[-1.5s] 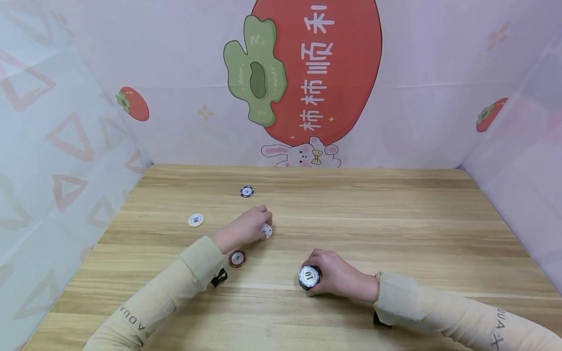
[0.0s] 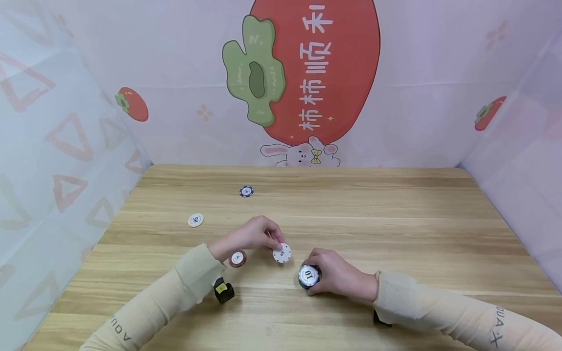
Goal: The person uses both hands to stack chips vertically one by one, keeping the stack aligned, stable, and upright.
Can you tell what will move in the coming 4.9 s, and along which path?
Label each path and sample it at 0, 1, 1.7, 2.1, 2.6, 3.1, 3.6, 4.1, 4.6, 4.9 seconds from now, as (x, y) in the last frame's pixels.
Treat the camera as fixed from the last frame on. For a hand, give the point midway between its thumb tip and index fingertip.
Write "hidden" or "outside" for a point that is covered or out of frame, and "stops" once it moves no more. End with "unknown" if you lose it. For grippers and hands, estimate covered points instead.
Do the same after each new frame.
white 5 poker chip: (282, 253) (298, 269) (306, 274) stops
left hand: (277, 249) (290, 268) (297, 273) (300, 273) (299, 271) (294, 251) (285, 223) (266, 196) (254, 185) (250, 190)

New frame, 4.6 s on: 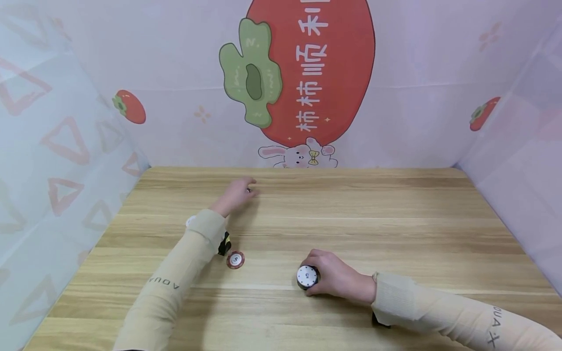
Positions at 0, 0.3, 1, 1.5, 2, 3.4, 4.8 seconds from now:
blue 10 poker chip: (244, 193) (244, 193) (247, 195) (246, 198) (248, 203) (268, 239) (285, 257)
left hand: (252, 187) (248, 192) (244, 196) (242, 197) (246, 203) (266, 239) (280, 254)

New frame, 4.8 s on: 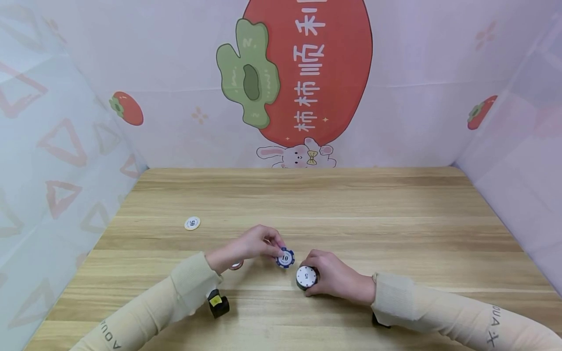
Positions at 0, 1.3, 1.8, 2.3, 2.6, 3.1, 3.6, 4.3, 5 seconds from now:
blue 10 poker chip: (284, 257) (302, 275) stops
left hand: (279, 255) (295, 273) (297, 273) (297, 273) (293, 268) (280, 266) (256, 237) (210, 218) (191, 221)

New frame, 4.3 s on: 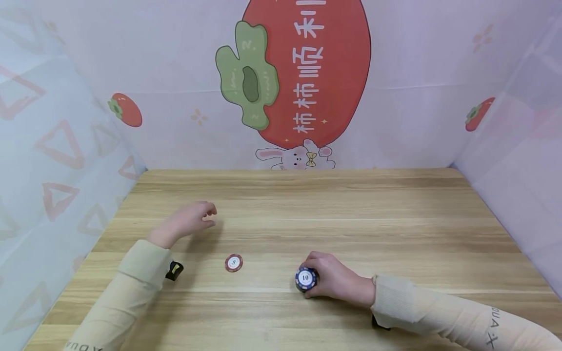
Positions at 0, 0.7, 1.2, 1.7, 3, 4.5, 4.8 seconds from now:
cream 50 poker chip: (191, 225) (191, 225) (192, 224) (194, 227) (239, 241) (272, 270) (276, 270)
left hand: (209, 220) (190, 223) (188, 225) (188, 224) (234, 244) (271, 266) (275, 267)

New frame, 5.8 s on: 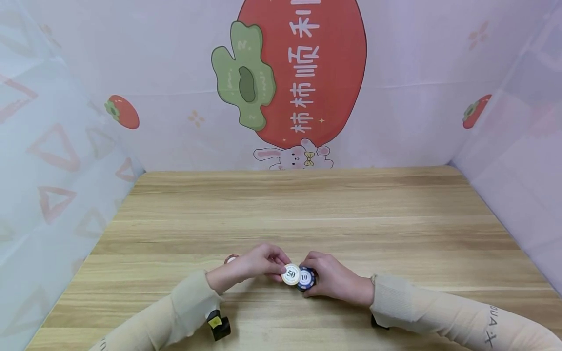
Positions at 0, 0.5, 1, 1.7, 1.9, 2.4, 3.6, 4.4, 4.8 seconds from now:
cream 50 poker chip: (291, 274) (299, 275) (304, 278) stops
red 5 poker chip: (232, 259) (232, 259) (232, 259) hidden hidden hidden (232, 263) (238, 272) (250, 275)
left hand: (283, 271) (290, 274) (295, 275) (277, 273) (268, 271) (244, 264) (231, 266) (237, 274) (248, 278)

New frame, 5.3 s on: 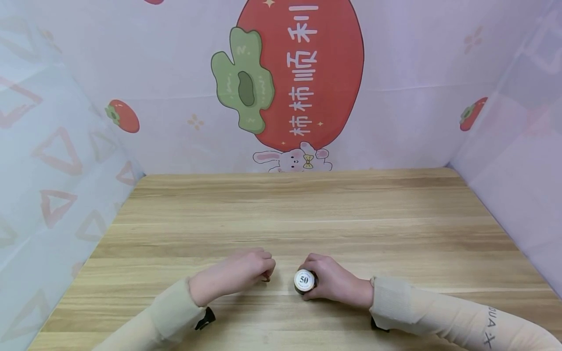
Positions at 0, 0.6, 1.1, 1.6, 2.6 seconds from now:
red 5 poker chip: (265, 279) (277, 280) (289, 283) (297, 279) hidden
left hand: (263, 281) (278, 281) (287, 281) (291, 275) unknown

